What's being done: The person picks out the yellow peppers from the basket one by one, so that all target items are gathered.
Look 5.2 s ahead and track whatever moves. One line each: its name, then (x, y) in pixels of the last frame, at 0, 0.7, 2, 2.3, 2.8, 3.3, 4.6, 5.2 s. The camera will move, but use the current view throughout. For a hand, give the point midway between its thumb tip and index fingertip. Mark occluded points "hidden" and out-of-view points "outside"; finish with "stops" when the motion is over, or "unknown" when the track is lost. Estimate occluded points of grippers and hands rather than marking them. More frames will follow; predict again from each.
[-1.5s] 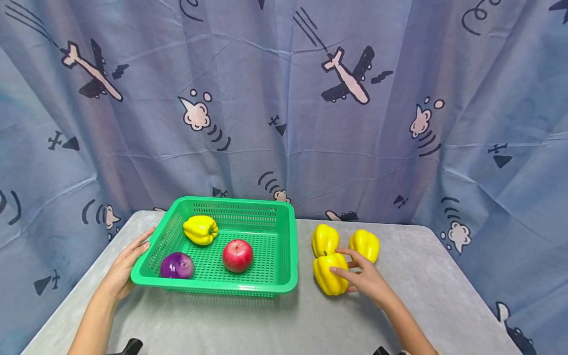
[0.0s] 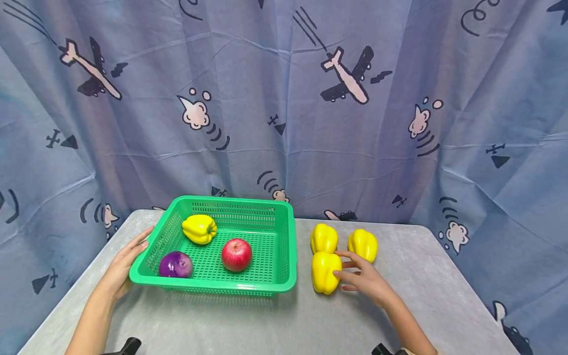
right hand: (343, 262) (347, 261) (355, 268) (351, 271) (345, 274) (338, 277) (300, 265) (284, 257)

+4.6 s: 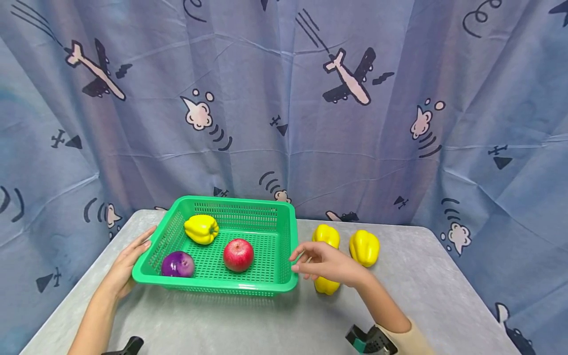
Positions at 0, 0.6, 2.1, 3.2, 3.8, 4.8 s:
right hand: (301, 265) (286, 257) (246, 231) (229, 214) (225, 210) (217, 214)

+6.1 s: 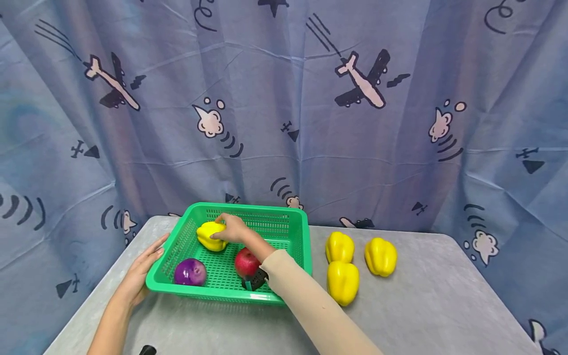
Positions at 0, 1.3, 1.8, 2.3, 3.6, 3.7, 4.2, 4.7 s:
yellow bell pepper: (212, 236) (211, 233) (207, 231) (210, 231) (217, 241) (218, 242) (223, 248) (232, 254)
right hand: (224, 228) (225, 226) (222, 226) (224, 226) (232, 235) (233, 236) (239, 242) (248, 246)

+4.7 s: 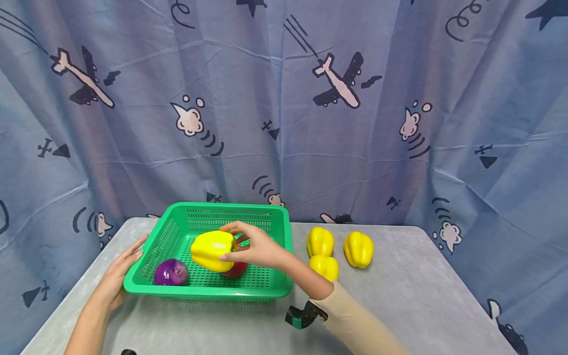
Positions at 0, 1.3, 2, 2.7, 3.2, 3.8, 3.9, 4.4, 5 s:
yellow bell pepper: (214, 250) (249, 260) (269, 264) (290, 266) (304, 270) (322, 276) (325, 277) (338, 279) (350, 280)
right hand: (230, 243) (269, 250) (289, 253) (311, 254) (327, 259) (343, 263) (345, 263) (355, 264) (363, 264)

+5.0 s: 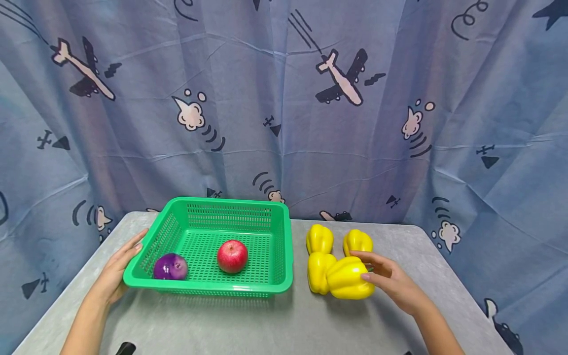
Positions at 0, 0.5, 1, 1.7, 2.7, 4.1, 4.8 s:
yellow bell pepper: (350, 278) (356, 279) (361, 281) stops
right hand: (363, 262) (368, 261) (369, 261) (371, 260) (374, 265) (370, 263) (374, 267)

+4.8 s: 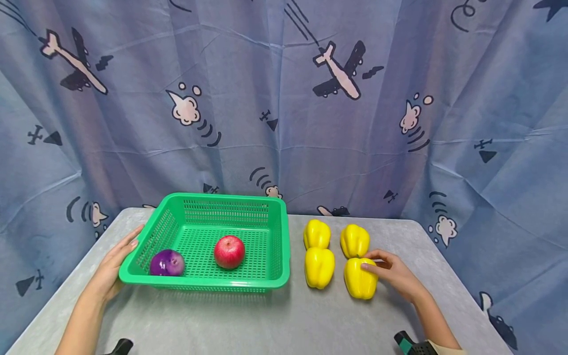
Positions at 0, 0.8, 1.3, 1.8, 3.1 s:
right hand: (371, 262) (374, 266) (375, 263) (376, 262) (383, 261)

